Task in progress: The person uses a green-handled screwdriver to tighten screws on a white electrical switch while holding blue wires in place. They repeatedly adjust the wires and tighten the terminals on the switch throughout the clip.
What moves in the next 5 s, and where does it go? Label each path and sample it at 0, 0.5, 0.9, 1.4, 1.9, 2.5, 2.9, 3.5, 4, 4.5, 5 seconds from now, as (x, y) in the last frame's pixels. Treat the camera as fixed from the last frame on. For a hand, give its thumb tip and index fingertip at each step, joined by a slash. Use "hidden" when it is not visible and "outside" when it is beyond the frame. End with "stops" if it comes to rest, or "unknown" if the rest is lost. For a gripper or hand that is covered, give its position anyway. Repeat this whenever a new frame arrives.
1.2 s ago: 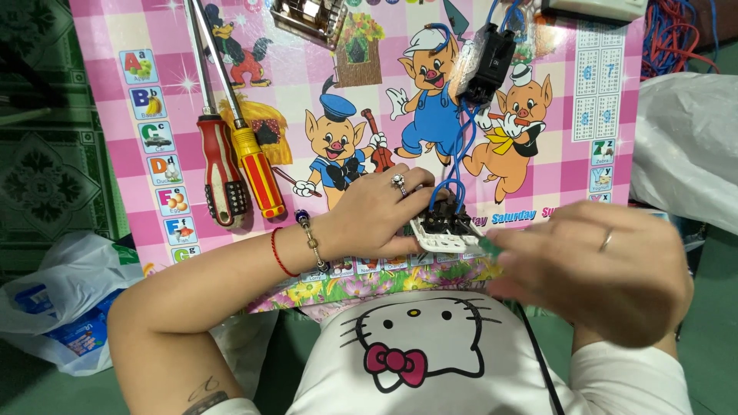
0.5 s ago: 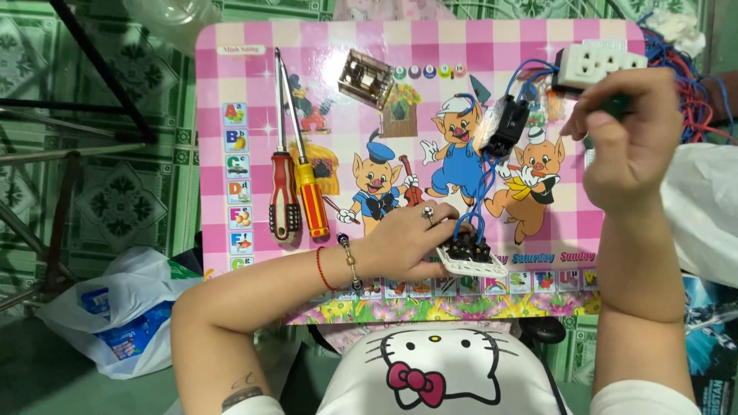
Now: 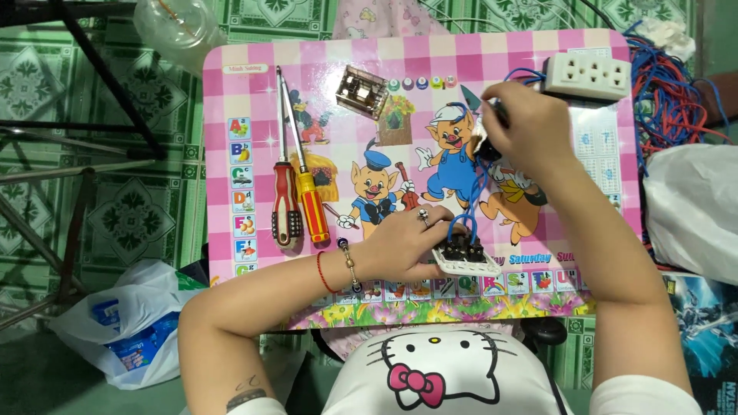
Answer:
green-handled screwdriver: hidden hidden hidden hidden hidden (468, 79) (463, 79) (451, 106) (436, 103) (472, 148) (534, 224)
short blue wire: (464, 107) (464, 107) (464, 107) (464, 107) (464, 107) (464, 107) (464, 107) (445, 121) (432, 132) (452, 160) (494, 219)
left hand: (456, 275)/(452, 235) (459, 265)/(458, 227) (461, 262)/(463, 223) (457, 261)/(458, 223) (453, 259)/(451, 222) (453, 262)/(448, 223) (453, 260)/(459, 221) (451, 262)/(459, 222) (451, 261)/(456, 222) (451, 262)/(451, 224) (451, 262)/(463, 226)
right hand: (482, 104)/(482, 97) (476, 101)/(474, 100) (474, 113)/(470, 93) (470, 106)/(470, 106) (468, 99)/(467, 108) (456, 85)/(458, 74) (466, 85)/(464, 87) (449, 119)/(448, 109) (434, 107)/(438, 107) (444, 118)/(442, 124) (500, 213)/(486, 215)

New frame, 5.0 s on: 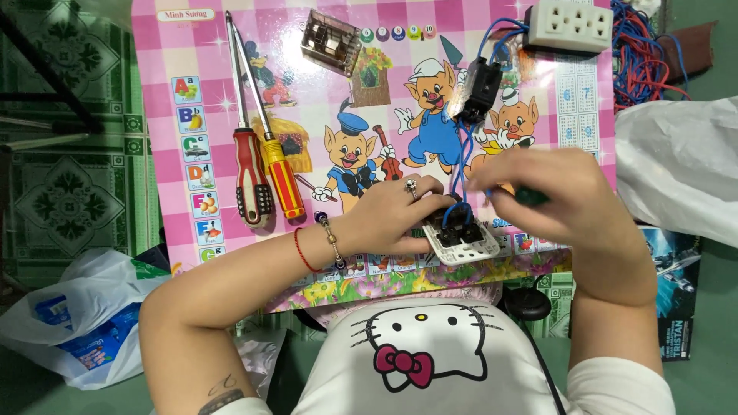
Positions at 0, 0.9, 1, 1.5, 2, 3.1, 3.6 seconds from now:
short blue wire: (488, 195) hidden hidden hidden hidden (450, 212) (453, 206)
right hand: (492, 185)/(477, 188) (466, 219)/(462, 224) (468, 221)/(463, 226) (468, 219)/(461, 226) (461, 221)/(459, 227) (461, 226)/(454, 231) (463, 219)/(457, 221)

